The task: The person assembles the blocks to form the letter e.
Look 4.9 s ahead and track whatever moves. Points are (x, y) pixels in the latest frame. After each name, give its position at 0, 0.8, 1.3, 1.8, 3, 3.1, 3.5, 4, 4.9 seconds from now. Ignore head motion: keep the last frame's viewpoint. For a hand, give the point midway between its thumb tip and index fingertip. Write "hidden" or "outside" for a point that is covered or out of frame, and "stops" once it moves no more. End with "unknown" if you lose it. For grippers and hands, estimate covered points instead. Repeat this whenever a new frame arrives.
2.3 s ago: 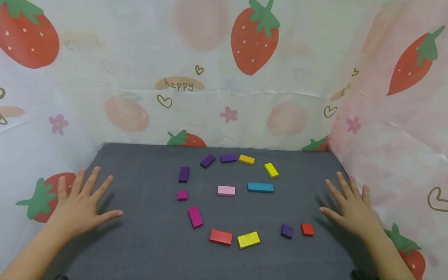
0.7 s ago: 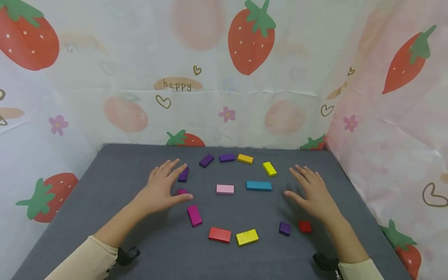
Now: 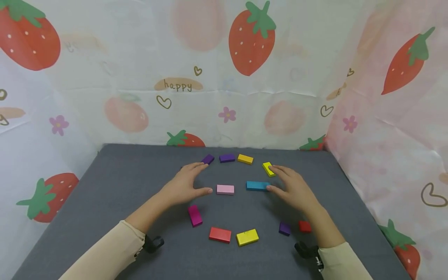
light pink block: (225, 190) (225, 190) (225, 190) (226, 189) (235, 189) stops
left hand: (209, 175) (224, 179) (226, 182) (228, 185) (236, 186) stops
right hand: (263, 176) (252, 176) (249, 177) (247, 180) (247, 181) (247, 181) (247, 182) (244, 185) (242, 186)

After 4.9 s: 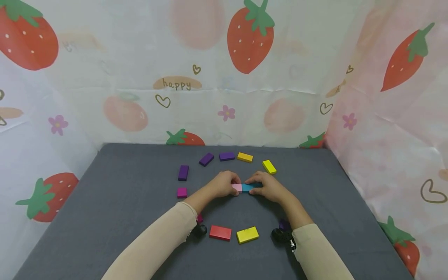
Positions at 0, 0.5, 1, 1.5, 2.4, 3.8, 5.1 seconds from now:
narrow bright yellow block: (270, 167) (270, 167) (270, 167) (269, 167) (269, 167) (263, 172) (259, 177)
left hand: (236, 186) (240, 184) (245, 184) stops
right hand: (242, 184) (247, 179) (259, 166) (264, 162) (263, 164) (259, 168) (255, 173)

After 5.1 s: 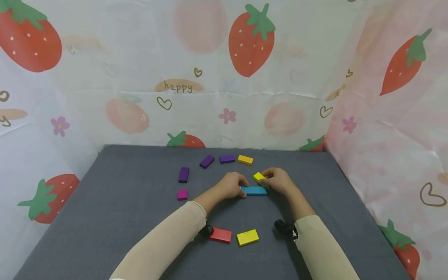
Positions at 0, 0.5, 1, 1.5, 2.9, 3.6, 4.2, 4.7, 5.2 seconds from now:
right hand: (255, 175) (256, 175) (256, 175) (256, 164) (242, 156) (241, 158) (240, 159) (241, 161) (241, 165)

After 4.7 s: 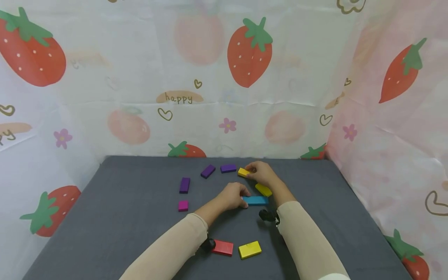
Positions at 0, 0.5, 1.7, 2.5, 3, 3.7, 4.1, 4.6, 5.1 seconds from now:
right hand: (242, 170) (242, 173) (244, 176) (244, 177) (244, 177) (244, 177) (246, 176) (250, 176) (255, 183)

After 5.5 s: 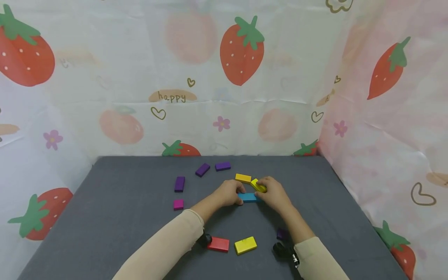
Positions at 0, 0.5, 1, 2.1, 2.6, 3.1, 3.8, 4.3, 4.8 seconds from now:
purple rectangular block: (223, 166) (223, 166) (223, 166) (223, 165) (223, 166) (223, 166) (222, 163) (222, 167) (222, 177)
left hand: (241, 194) (241, 194) (240, 186) (223, 163) (221, 163) (220, 163) (219, 161) (219, 165) (220, 174)

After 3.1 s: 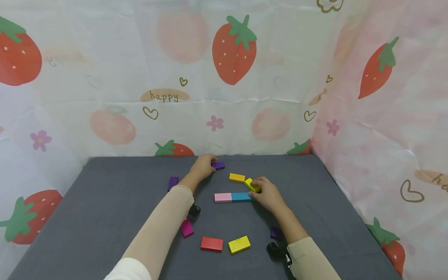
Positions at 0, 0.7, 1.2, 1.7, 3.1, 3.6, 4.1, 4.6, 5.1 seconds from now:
purple rectangular block: (217, 166) (216, 163) (216, 167) (216, 177) (221, 177) stops
left hand: (214, 163) (213, 161) (213, 165) (214, 174) (218, 174) (218, 174) (218, 173) (219, 173) (214, 165)

